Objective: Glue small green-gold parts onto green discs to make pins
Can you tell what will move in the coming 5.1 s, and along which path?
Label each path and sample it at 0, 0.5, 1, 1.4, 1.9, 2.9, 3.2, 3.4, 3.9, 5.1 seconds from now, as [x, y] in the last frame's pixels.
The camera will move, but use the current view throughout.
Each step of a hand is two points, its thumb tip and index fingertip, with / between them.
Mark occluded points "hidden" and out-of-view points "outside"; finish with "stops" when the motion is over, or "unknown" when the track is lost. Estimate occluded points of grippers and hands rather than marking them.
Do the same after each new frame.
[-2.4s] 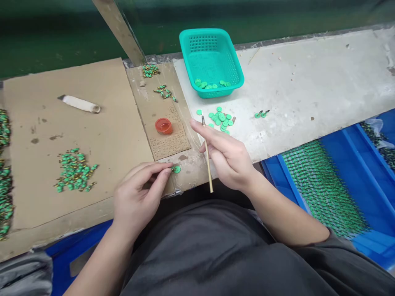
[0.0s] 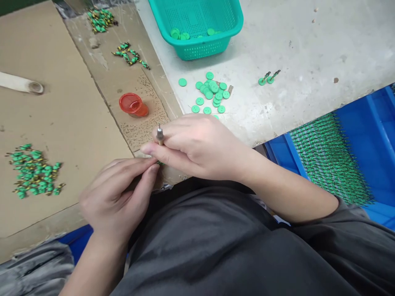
thin wooden glue applicator: [160, 140] [145, 143] [157, 139] [168, 148] [152, 144] [194, 147] [199, 151] [204, 146] [184, 147] [160, 143]
green-gold part on green disc: [159, 164] hidden hidden hidden hidden [103, 212] [119, 209] [152, 167] [160, 165] [160, 164]
left hand: [153, 168]/[159, 163] [151, 168]/[156, 168] [154, 167]/[160, 165] [153, 167]/[159, 165] [153, 168]/[158, 166] [53, 210]/[119, 187] [76, 193]/[131, 187] [142, 172]/[152, 169] [154, 171]/[157, 167] [153, 169]/[157, 166]
right hand: [133, 149]/[155, 159] [122, 153]/[151, 161] [129, 151]/[156, 159] [133, 167]/[158, 169] [126, 160]/[150, 165] [175, 154]/[183, 166] [181, 157]/[184, 168] [183, 156]/[186, 166] [162, 163]/[167, 170] [151, 160]/[156, 168]

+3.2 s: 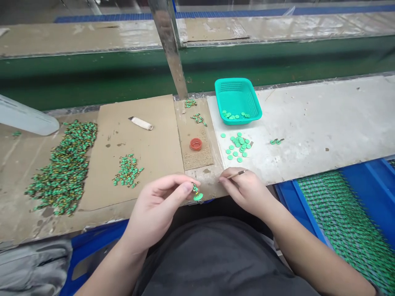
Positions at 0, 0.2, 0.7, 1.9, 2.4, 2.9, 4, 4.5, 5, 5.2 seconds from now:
thin wooden glue applicator: [232, 176] [235, 174] [223, 172] [209, 166] [240, 168] [239, 170] [216, 168] [211, 167] [244, 170] [243, 174]
green-gold part on green disc: [197, 194] [201, 180] [202, 181] [202, 181] [200, 184] [204, 193] [205, 182] [205, 182] [209, 186] [214, 194]
left hand: [194, 178]/[198, 187] [197, 181]/[200, 182] [198, 184]/[199, 182] [197, 183]/[199, 182] [200, 178]/[199, 180] [204, 184]/[202, 186] [203, 184]/[202, 186] [203, 185]/[203, 184] [209, 178]/[203, 183] [219, 180]/[209, 191]
right hand: [221, 177]/[219, 186] [221, 177]/[220, 185] [209, 178]/[209, 185] [201, 176]/[201, 182] [221, 174]/[222, 179] [221, 175]/[220, 181] [205, 178]/[205, 184] [205, 178]/[204, 184] [224, 178]/[224, 182] [224, 179]/[225, 183]

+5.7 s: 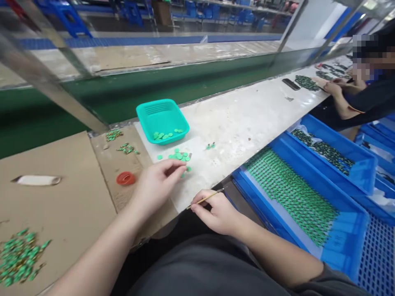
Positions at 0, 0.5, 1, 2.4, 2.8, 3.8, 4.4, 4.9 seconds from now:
thin wooden glue applicator: [205, 199] [229, 190] [226, 175] [140, 171] [128, 169] [128, 172] [142, 178] [137, 228]
green-gold part on green disc: [188, 169] [206, 146] [207, 151] stops
small green disc: hidden hidden hidden [140, 215] [145, 215] [149, 214] stops
left hand: [186, 166]/[185, 169] [210, 146]/[203, 147] [179, 164]/[178, 167] [133, 243]/[144, 226] [134, 251]/[145, 228] [146, 249]/[148, 227] [145, 249]/[150, 228] [139, 256]/[148, 231]
right hand: [188, 209]/[188, 212] [216, 195]/[216, 199] [221, 189]/[216, 174] [125, 178]/[129, 178] [114, 181]/[121, 185] [117, 182]/[122, 182] [129, 189]/[130, 192] [129, 225]/[121, 226]

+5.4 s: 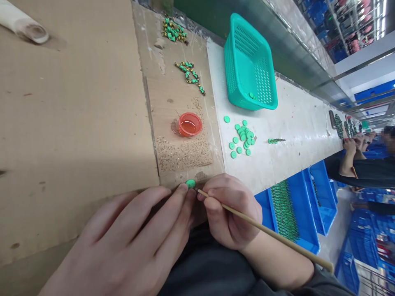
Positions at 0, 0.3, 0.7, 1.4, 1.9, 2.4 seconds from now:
thin wooden glue applicator: [259, 227] [259, 228] [268, 220] [260, 220] [255, 175] [250, 184]
right hand: [208, 204]/[200, 203] [205, 205]/[199, 203] [214, 201]/[209, 200] [207, 198]/[204, 200] [209, 182]/[207, 179] [210, 189]/[199, 184]

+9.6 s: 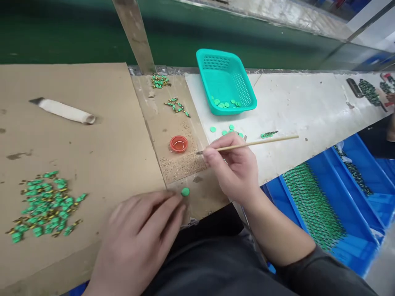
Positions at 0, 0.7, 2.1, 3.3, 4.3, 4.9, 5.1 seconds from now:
thin wooden glue applicator: [247, 145] [214, 127] [229, 131] [228, 192] [231, 179] [204, 126] [203, 126]
small green disc: [185, 192] [179, 190] [178, 191] [181, 192] [180, 192] [178, 192] [177, 192]
left hand: [178, 208]/[182, 199] [176, 216]/[187, 206] [179, 220]/[188, 206] [178, 226]/[189, 206] [183, 223]/[188, 204] [180, 222]/[188, 198] [179, 222]/[189, 199]
right hand: [201, 148]/[208, 154] [177, 135]/[187, 149] [195, 137]/[200, 151] [188, 191]/[193, 201] [193, 185]/[199, 193] [173, 135]/[184, 146] [173, 134]/[183, 146]

